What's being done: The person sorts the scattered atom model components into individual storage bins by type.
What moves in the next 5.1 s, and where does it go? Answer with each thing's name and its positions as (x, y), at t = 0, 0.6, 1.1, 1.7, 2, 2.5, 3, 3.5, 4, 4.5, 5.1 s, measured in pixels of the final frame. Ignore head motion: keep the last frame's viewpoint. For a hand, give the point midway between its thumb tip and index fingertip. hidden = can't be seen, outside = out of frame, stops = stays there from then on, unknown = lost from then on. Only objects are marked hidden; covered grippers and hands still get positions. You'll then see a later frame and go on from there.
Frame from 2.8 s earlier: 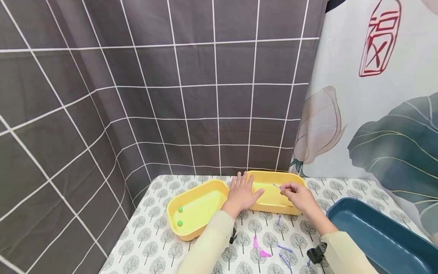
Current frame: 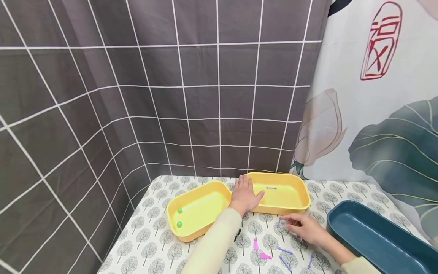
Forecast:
purple bond stick: (279, 223) (279, 223) (281, 228) (282, 228) (283, 229) (282, 225) (286, 216) (286, 198) (284, 188) (284, 185) (284, 189)
right hand: (286, 226) (284, 225) (287, 229) (290, 233) (291, 233) (291, 230) (291, 219) (293, 200) (292, 192) (291, 187) (293, 184)

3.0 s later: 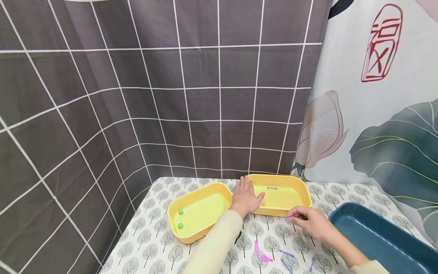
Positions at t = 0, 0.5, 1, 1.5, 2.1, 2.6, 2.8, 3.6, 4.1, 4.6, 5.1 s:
purple bond stick: (287, 218) (287, 199) (285, 190) stops
right hand: (292, 221) (295, 202) (294, 193) (293, 189) (294, 186) (293, 186) (293, 188) (299, 204) (304, 220) (311, 236) (316, 249)

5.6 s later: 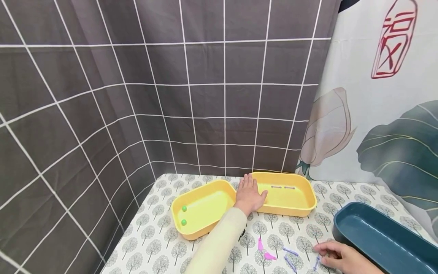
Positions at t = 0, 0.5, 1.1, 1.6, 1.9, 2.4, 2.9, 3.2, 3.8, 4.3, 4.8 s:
purple bond stick: (317, 263) (317, 263) (318, 265) (317, 258) (313, 248) (308, 236) (304, 227) (300, 219) (295, 208) (293, 197) (294, 188)
right hand: (321, 258) (323, 262) (324, 263) (326, 261) (322, 252) (316, 239) (311, 229) (308, 223) (304, 210) (302, 199) (302, 191)

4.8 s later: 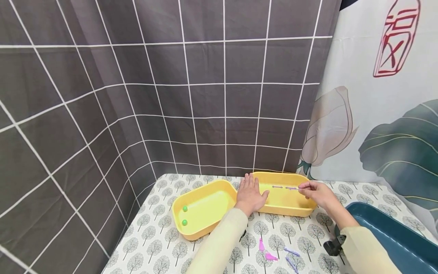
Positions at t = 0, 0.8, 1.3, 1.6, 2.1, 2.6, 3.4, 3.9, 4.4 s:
purple bond stick: (295, 188) (291, 188) (286, 189) stops
right hand: (303, 191) (300, 184) (299, 185) (297, 187) (298, 195) (301, 207) (303, 225) (303, 238) (300, 248)

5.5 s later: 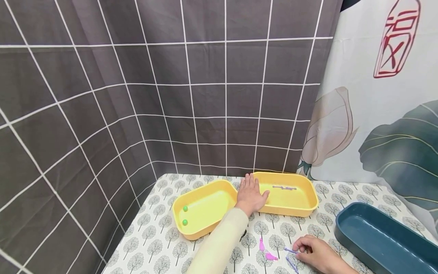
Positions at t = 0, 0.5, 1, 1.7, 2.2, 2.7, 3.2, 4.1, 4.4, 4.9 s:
purple bond stick: (292, 251) (292, 252) (293, 246) (292, 234) (293, 220) (291, 207) (292, 195) (293, 186) (293, 186) (295, 193)
right hand: (299, 256) (300, 256) (300, 252) (300, 238) (301, 225) (301, 211) (302, 199) (301, 190) (301, 188) (301, 184)

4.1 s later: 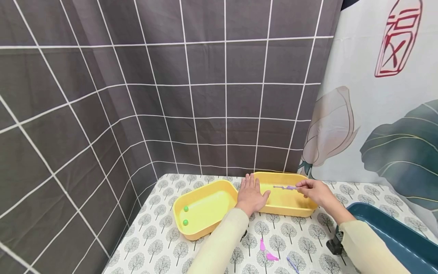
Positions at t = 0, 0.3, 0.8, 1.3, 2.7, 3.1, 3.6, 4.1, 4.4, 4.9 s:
right hand: (302, 190) (302, 188) (301, 184) (302, 192) (307, 253) (308, 269) outside outside outside unknown

